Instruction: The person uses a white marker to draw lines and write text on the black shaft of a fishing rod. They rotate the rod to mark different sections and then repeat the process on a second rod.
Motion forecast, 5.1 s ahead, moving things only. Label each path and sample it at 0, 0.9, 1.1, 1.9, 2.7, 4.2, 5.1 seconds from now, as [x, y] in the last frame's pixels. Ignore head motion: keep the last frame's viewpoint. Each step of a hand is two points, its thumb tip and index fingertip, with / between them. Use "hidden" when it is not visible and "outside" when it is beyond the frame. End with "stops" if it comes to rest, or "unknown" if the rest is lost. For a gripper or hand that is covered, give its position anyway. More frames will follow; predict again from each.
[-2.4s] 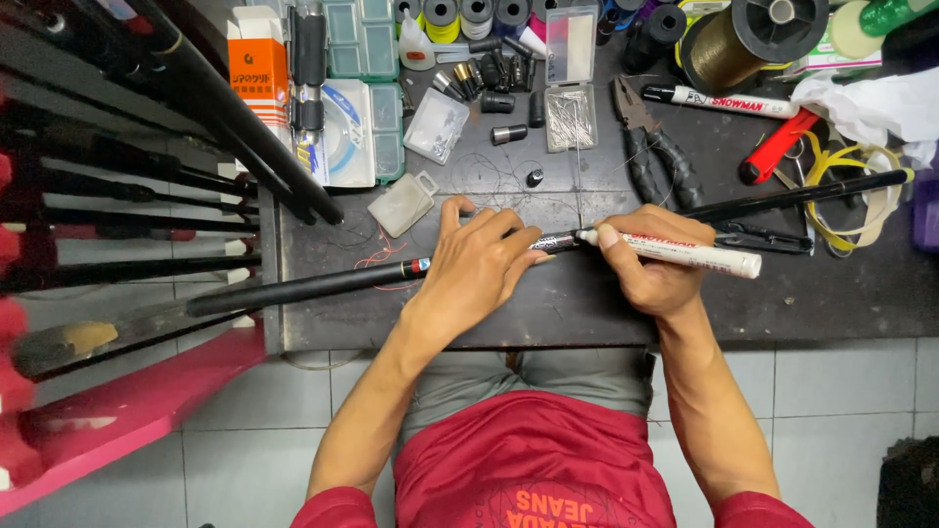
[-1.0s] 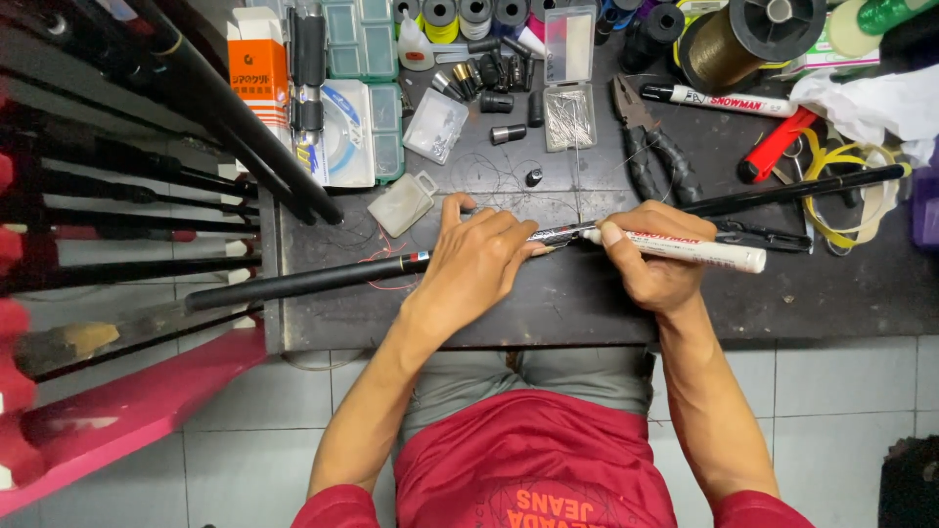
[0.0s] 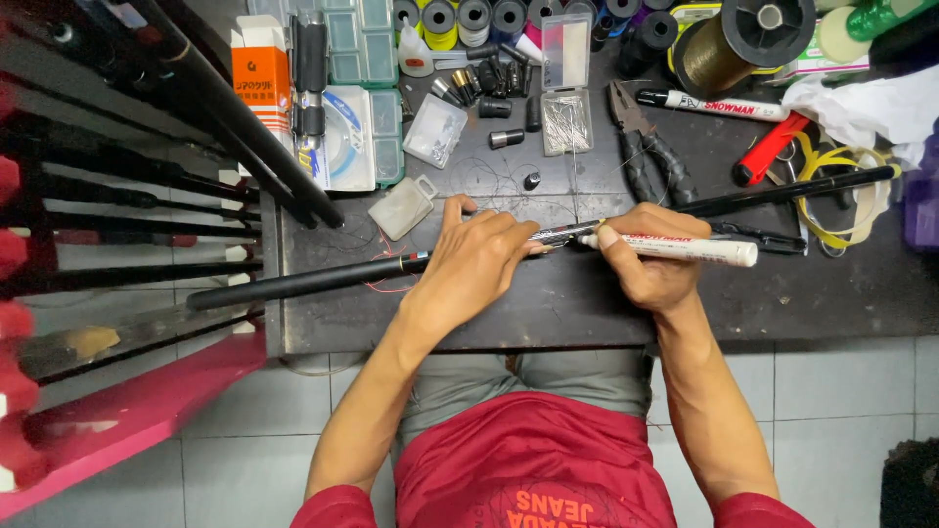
uncapped white Snowman marker: [668, 248] [664, 248] [664, 247] [760, 292] [739, 242] [681, 172] [700, 159]
left hand: [537, 248]/[535, 234] [536, 247]/[535, 232] [536, 248]/[536, 233] [549, 263]/[538, 235] [500, 363]/[487, 352] [484, 259]/[482, 260] [485, 288]/[487, 284]
right hand: [598, 228]/[601, 239] [593, 227]/[595, 238] [593, 226]/[594, 237] [716, 249]/[716, 223] [710, 211]/[724, 165] [638, 145]/[636, 101] [660, 128]/[664, 83]

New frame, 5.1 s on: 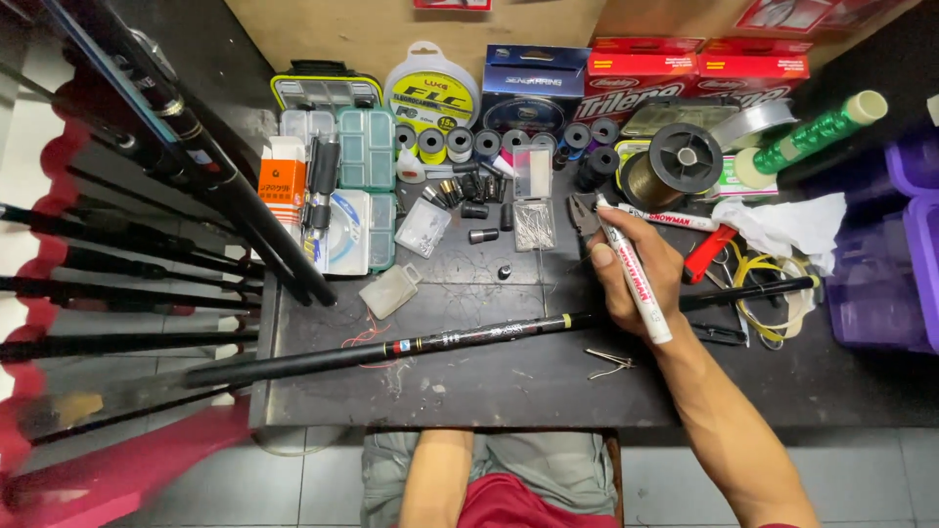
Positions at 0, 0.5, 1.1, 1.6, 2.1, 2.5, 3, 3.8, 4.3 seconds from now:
uncapped white Snowman marker: [632, 271] [635, 266] [639, 276] [646, 289] [667, 289] [664, 296] [663, 337] [651, 345] [651, 346]
left hand: [467, 369]/[470, 365] [493, 376]/[496, 369] [503, 409]/[508, 395] [439, 432]/[440, 404] [334, 375]/[329, 337] [323, 367]/[321, 358] [327, 354]/[325, 352] [329, 349]/[334, 346] [328, 348]/[334, 347]
right hand: [600, 245]/[601, 212] [606, 242]/[608, 209] [605, 252]/[611, 210] [612, 262]/[590, 233] [611, 278]/[599, 271] [610, 282]/[597, 275] [594, 329]/[591, 314] [585, 322]/[588, 331] [587, 324]/[590, 335]

